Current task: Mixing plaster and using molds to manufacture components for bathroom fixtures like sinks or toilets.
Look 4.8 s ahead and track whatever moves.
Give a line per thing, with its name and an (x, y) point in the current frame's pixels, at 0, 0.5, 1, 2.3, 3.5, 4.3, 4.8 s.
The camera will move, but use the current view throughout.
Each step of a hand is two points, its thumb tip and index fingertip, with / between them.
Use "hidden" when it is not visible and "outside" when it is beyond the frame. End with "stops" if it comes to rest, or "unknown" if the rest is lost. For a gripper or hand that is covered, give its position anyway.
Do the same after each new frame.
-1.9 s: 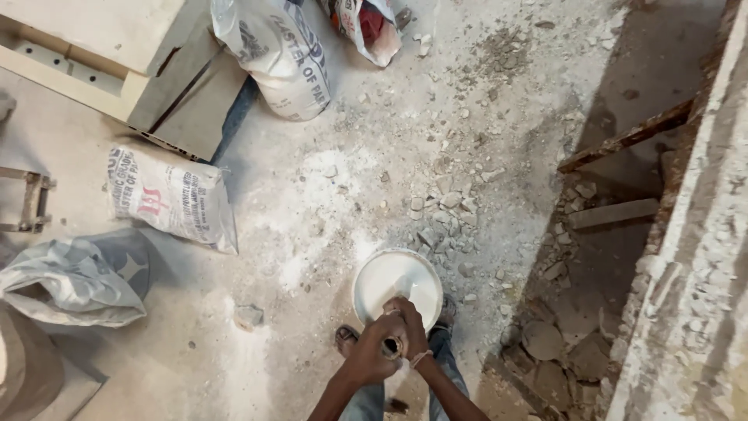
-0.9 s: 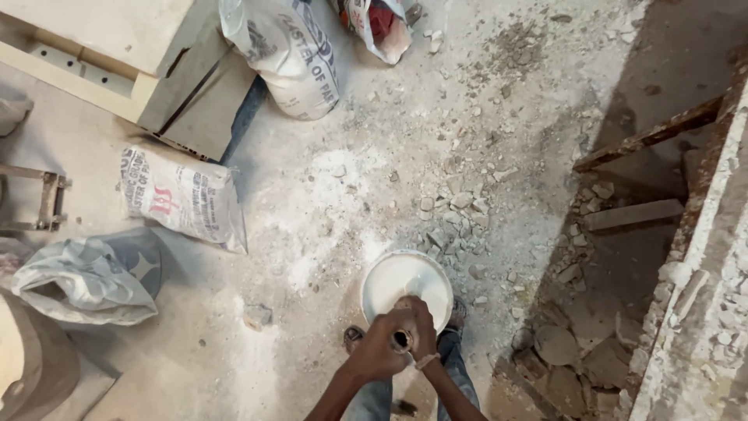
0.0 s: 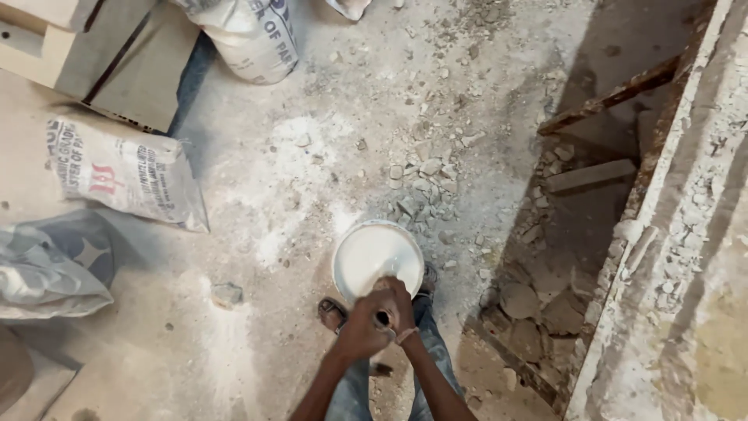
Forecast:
metal pipe plaster mixer with disc end: (385, 299) (371, 290) (394, 303) (370, 290) (375, 298) (301, 348) (307, 340)
left hand: (392, 330)/(397, 317) (383, 315)/(383, 307) (418, 334)/(420, 322) (376, 326)/(375, 320) (398, 324)/(388, 322) (244, 396)/(225, 402) (174, 401)/(177, 402)
right hand: (378, 300)/(383, 281) (365, 288)/(364, 289) (385, 303)/(383, 293) (362, 290)/(361, 274) (367, 301)/(369, 293) (307, 359)/(305, 346) (257, 383)/(264, 367)

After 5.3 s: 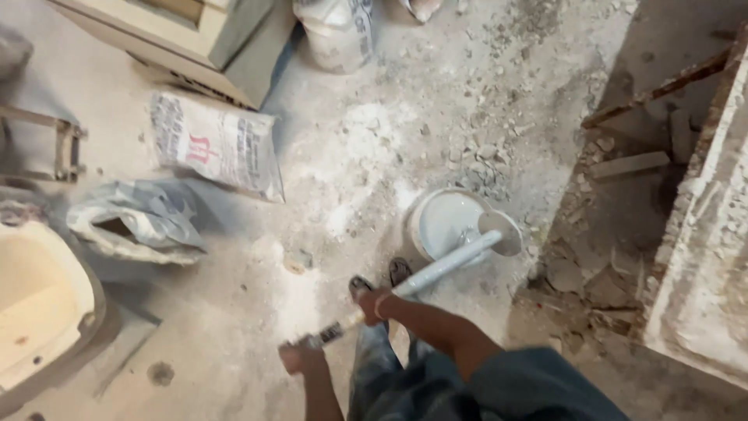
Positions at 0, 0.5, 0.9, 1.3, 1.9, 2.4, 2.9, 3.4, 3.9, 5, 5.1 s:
metal pipe plaster mixer with disc end: (403, 289) (402, 281) (423, 222) (479, 137) outside outside outside outside outside outside outside
left hand: (298, 335)/(289, 340) (276, 310)/(281, 308) (316, 182)/(321, 184) (483, 79)/(484, 83) outside outside outside outside outside outside outside
right hand: (370, 320)/(358, 299) (366, 303)/(366, 291) (387, 221)/(391, 210) (464, 154)/(472, 156) (550, 25)/(554, 21) outside outside outside outside outside outside

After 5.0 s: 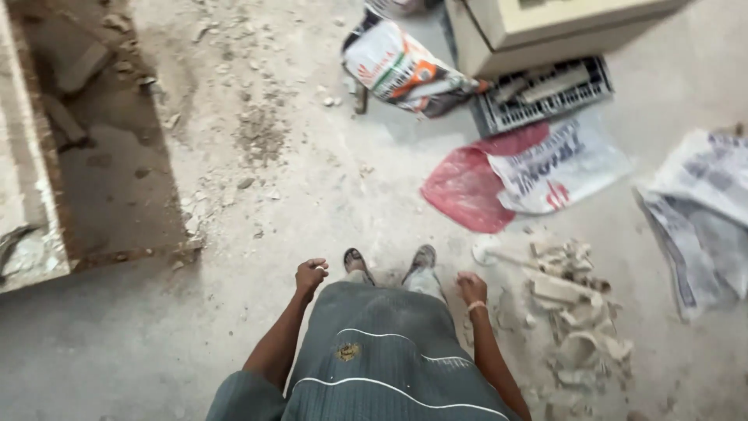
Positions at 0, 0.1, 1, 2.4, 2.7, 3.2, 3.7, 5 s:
left hand: (321, 268)/(324, 260) (314, 255)/(316, 248) (234, 136)/(233, 132) outside outside outside outside unknown
right hand: (459, 274)/(457, 271) (445, 277)/(447, 280) (340, 50)/(338, 50) outside outside outside outside outside

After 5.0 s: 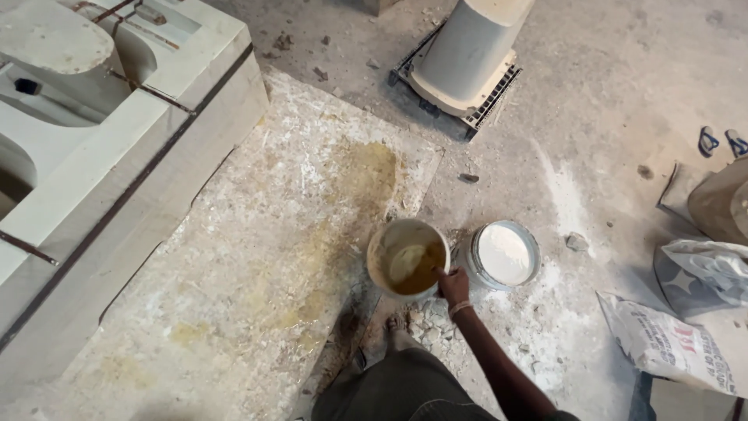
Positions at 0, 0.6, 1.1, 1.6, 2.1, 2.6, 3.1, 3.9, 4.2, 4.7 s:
small white plaster-stained bucket with handle: (408, 260) (396, 213) (419, 217) (496, 241) (541, 252) (509, 255) (505, 254) (515, 246) (530, 240) (571, 194)
right hand: (435, 266)/(446, 272) (429, 232)/(428, 235) (454, 247)/(460, 248) (535, 245)/(543, 236) (527, 266)/(531, 263) (515, 263)/(514, 255) (512, 257)/(508, 249) (509, 263)/(513, 263) (532, 263)/(529, 262) (581, 223)/(576, 213)

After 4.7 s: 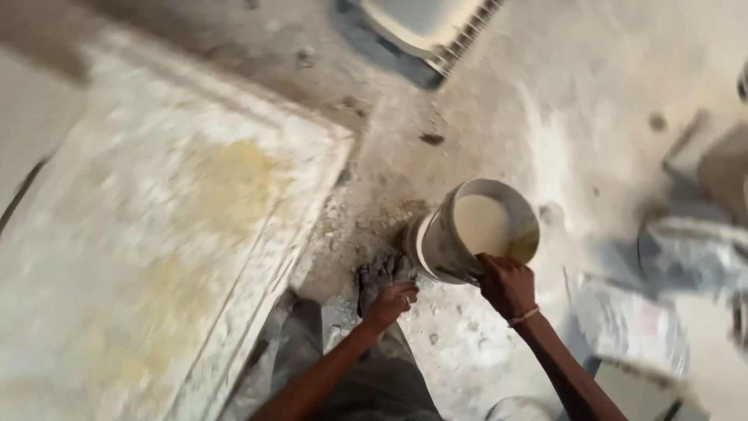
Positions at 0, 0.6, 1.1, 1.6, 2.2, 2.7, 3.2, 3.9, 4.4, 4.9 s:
small white plaster-stained bucket with handle: (477, 232) (78, 245) outside outside outside outside outside outside outside outside
left hand: (407, 297)/(414, 283) (196, 287)/(212, 267) outside outside outside outside outside outside outside outside
right hand: (481, 273)/(476, 260) (139, 280)/(92, 245) outside outside outside outside outside outside outside outside

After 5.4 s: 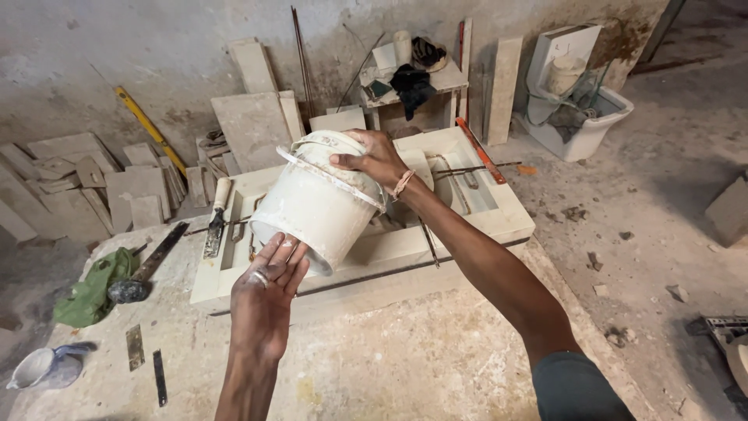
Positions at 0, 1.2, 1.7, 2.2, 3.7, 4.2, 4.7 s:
small white plaster-stained bucket with handle: (319, 201) (318, 208) (413, 249) outside outside outside outside
left hand: (270, 259)/(280, 236) (292, 287)/(293, 264) (388, 353)/(393, 329) outside outside outside outside
right hand: (332, 161)/(331, 142) (324, 185)/(327, 153) (399, 296)/(399, 252) outside outside outside outside

